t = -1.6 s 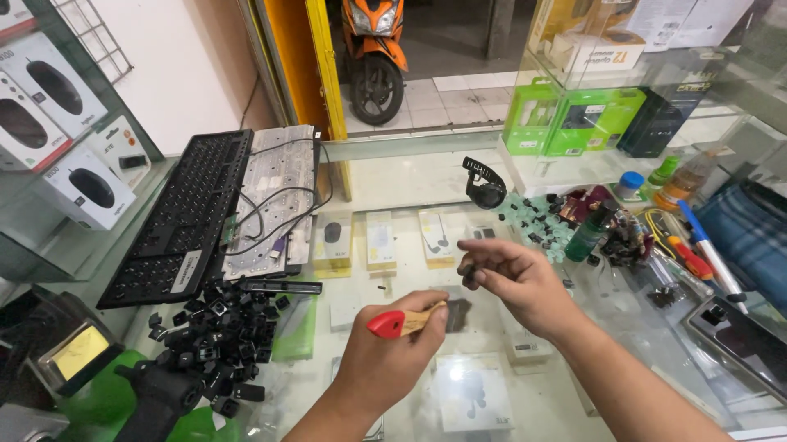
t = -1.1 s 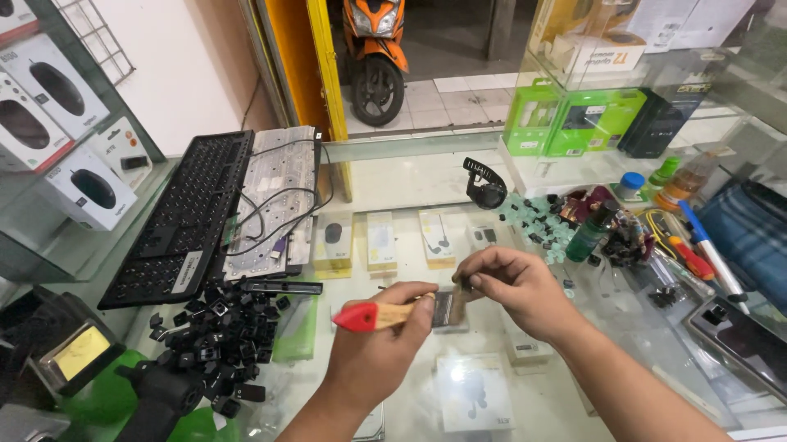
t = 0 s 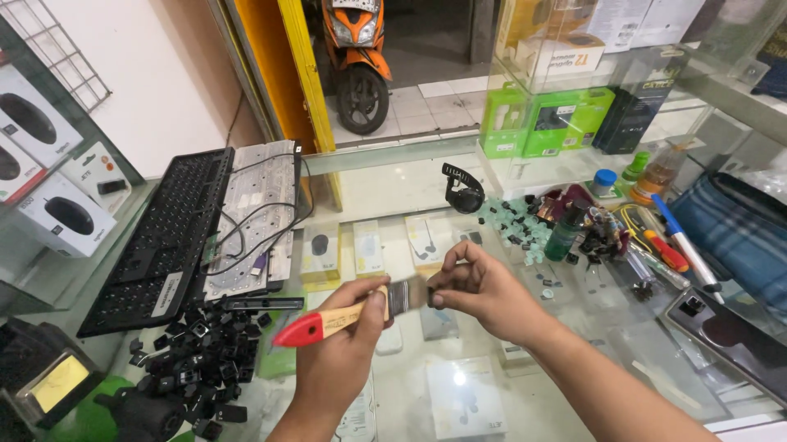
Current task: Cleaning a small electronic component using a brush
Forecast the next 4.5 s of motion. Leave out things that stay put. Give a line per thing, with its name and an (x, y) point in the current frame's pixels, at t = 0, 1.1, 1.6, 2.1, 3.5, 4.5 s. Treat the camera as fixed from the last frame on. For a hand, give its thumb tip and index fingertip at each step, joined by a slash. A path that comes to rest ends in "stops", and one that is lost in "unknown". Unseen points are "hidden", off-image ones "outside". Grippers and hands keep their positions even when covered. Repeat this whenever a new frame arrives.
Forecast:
wooden paintbrush with red tip: (357, 313) (358, 311) (378, 306) (377, 283) (348, 294) (348, 291)
small black keycap: (432, 295) (433, 302) (451, 297) (316, 422) hidden hidden
small black keycap: hidden hidden hidden hidden (612, 259) (429, 285)
left hand: (384, 302)/(394, 292) (381, 297)/(392, 290) (388, 299)/(402, 292) (379, 291)/(383, 276) (367, 280)/(374, 267) (366, 282)/(376, 266)
right hand: (436, 297)/(445, 273) (438, 307)/(434, 266) (456, 296)/(458, 247) (336, 412)/(313, 406) (615, 269)/(610, 264) (435, 279)/(423, 274)

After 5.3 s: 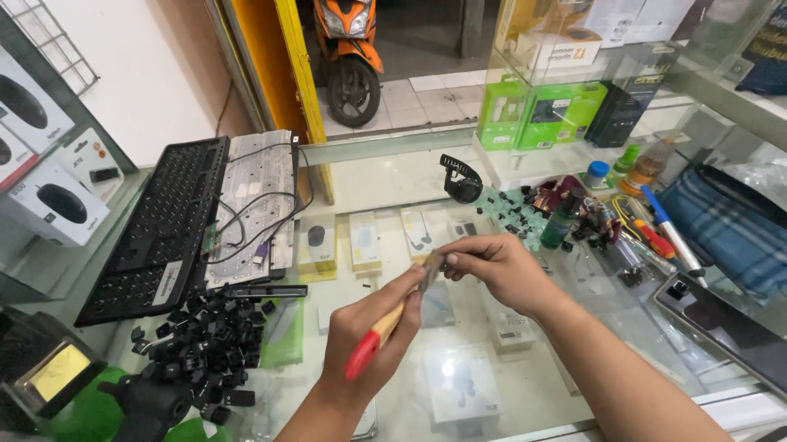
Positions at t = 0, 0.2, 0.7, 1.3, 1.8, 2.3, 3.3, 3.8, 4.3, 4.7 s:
wooden paintbrush with red tip: (393, 318) (399, 312) (386, 308) (415, 312) (411, 319) (386, 310) (390, 317) (396, 319) (382, 315) (399, 318)
small black keycap: (444, 263) (440, 259) (450, 241) (438, 262) (436, 265) (437, 261) (441, 262) (446, 259) (439, 262) (438, 261)
left hand: (420, 300)/(428, 277) (418, 299)/(428, 282) (407, 291)/(413, 271) (428, 302)/(436, 276) (426, 303)/(435, 281) (406, 293)/(410, 268) (410, 300)/(413, 269) (422, 303)/(431, 277) (405, 296)/(408, 266) (418, 304)/(431, 287)
right hand: (447, 257)/(435, 256) (446, 258)/(432, 257) (453, 246)/(440, 236) (446, 261)/(432, 253) (446, 266)/(431, 260) (442, 270)/(434, 243) (445, 266)/(429, 260) (450, 263)/(438, 255) (445, 269)/(442, 254) (448, 260)/(435, 251)

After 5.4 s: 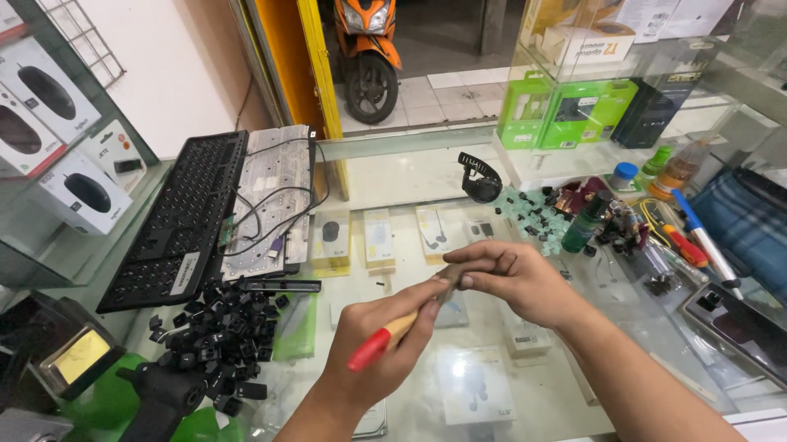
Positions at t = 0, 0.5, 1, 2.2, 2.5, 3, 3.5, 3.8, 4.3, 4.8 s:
wooden paintbrush with red tip: (406, 320) (403, 313) (399, 311) (409, 280) (395, 279) (375, 275) (378, 276) (381, 277) (404, 295) (433, 308)
small black keycap: (457, 279) (457, 280) (453, 286) (216, 374) hidden hidden hidden hidden hidden hidden
small black keycap: hidden hidden hidden hidden hidden hidden (612, 239) (610, 233) (483, 258) (483, 269)
left hand: (434, 309)/(444, 286) (433, 306)/(444, 283) (422, 295)/(431, 271) (394, 292)/(414, 257) (393, 275)/(403, 253) (392, 267)/(396, 248) (397, 266)/(402, 250) (399, 270)/(406, 252) (433, 290)/(442, 259) (449, 305)/(459, 279)
right hand: (462, 281)/(447, 260) (464, 280)/(447, 257) (457, 288)/(439, 256) (240, 374)/(217, 374) (217, 372)/(187, 375) (565, 352)/(553, 331) (618, 250)/(614, 239) (614, 245)/(608, 232) (499, 261)/(480, 249) (485, 264)/(469, 266)

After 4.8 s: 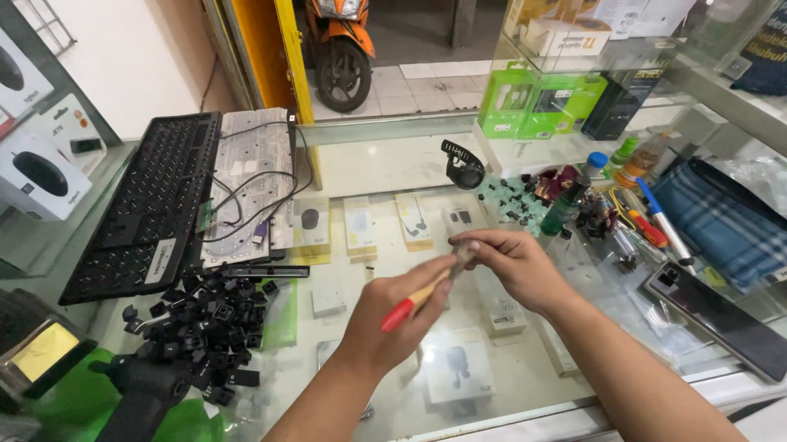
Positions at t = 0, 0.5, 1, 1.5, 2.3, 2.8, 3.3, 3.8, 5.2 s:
wooden paintbrush with red tip: (425, 289) (436, 299) (433, 298) (420, 294) (420, 299) (428, 301) (436, 297) (442, 305) (422, 301)
small black keycap: (467, 252) (471, 256) (471, 259) (475, 247) (463, 260) (465, 261) (469, 254) (463, 257) (468, 268)
left hand: (441, 285)/(449, 260) (454, 294)/(461, 272) (452, 291)/(459, 269) (440, 285)/(446, 262) (446, 287)/(451, 261) (449, 291)/(456, 266) (453, 293)/(459, 264) (458, 297)/(464, 264) (454, 298)/(461, 273)
right hand: (469, 247)/(454, 250) (476, 247)/(457, 245) (474, 253)/(456, 255) (480, 246)/(461, 238) (470, 260)/(462, 250) (465, 265)/(455, 256) (471, 260)/(460, 247) (467, 259)/(455, 250) (474, 274)/(466, 261)

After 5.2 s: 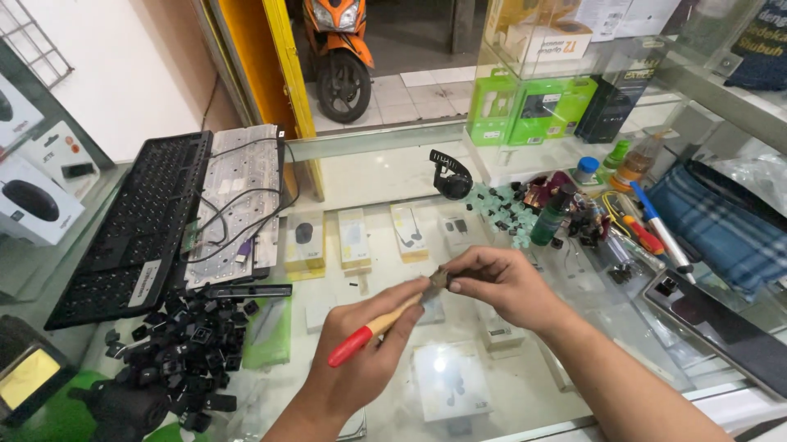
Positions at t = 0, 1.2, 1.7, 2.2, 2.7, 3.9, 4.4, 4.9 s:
wooden paintbrush with red tip: (389, 318) (396, 297) (388, 280) (392, 269) (338, 280) (358, 291) (373, 296) (383, 305)
small black keycap: (446, 280) (458, 272) (320, 347) hidden hidden hidden hidden hidden
small black keycap: hidden hidden hidden hidden hidden (518, 254) (426, 270) (433, 272)
left hand: (421, 314)/(430, 287) (405, 302)/(410, 275) (378, 279)/(391, 261) (393, 274)/(398, 246) (361, 267)/(362, 251) (381, 282)/(389, 267) (399, 285)/(408, 264) (409, 304)/(421, 273)
right hand: (452, 286)/(445, 273) (466, 273)/(457, 258) (334, 342)/(311, 325) (148, 341)/(118, 349) (527, 334)/(513, 315) (526, 257)/(506, 242) (437, 266)/(412, 252) (439, 271)/(419, 275)

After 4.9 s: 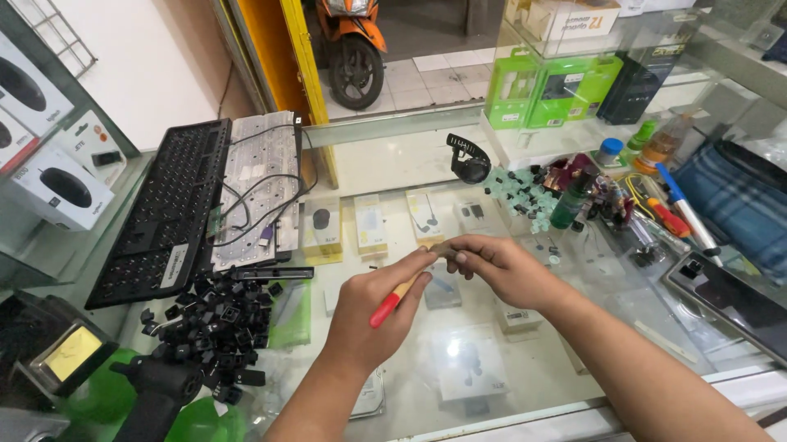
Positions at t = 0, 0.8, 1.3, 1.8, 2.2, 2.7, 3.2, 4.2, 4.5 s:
wooden paintbrush with red tip: (405, 286) (400, 286) (417, 296) (396, 290) (417, 307) (403, 293) (415, 302) (427, 301) (417, 298)
small black keycap: (451, 255) (454, 258) (457, 258) (462, 252) (460, 255) (464, 249) (456, 256) (467, 251) (458, 253)
left hand: (430, 285)/(442, 256) (425, 277)/(428, 247) (441, 292)/(449, 267) (418, 274)/(422, 250) (444, 291)/(453, 261) (426, 279)/(430, 253) (438, 285)/(446, 257) (446, 289)/(454, 262) (441, 290)/(447, 272)
right hand: (457, 255)/(438, 259) (461, 261)/(442, 252) (464, 259)/(446, 255) (462, 257)/(449, 250) (462, 260)/(448, 249) (469, 251)/(450, 232) (458, 260)/(445, 259) (472, 251)/(448, 245) (465, 258)/(441, 241)

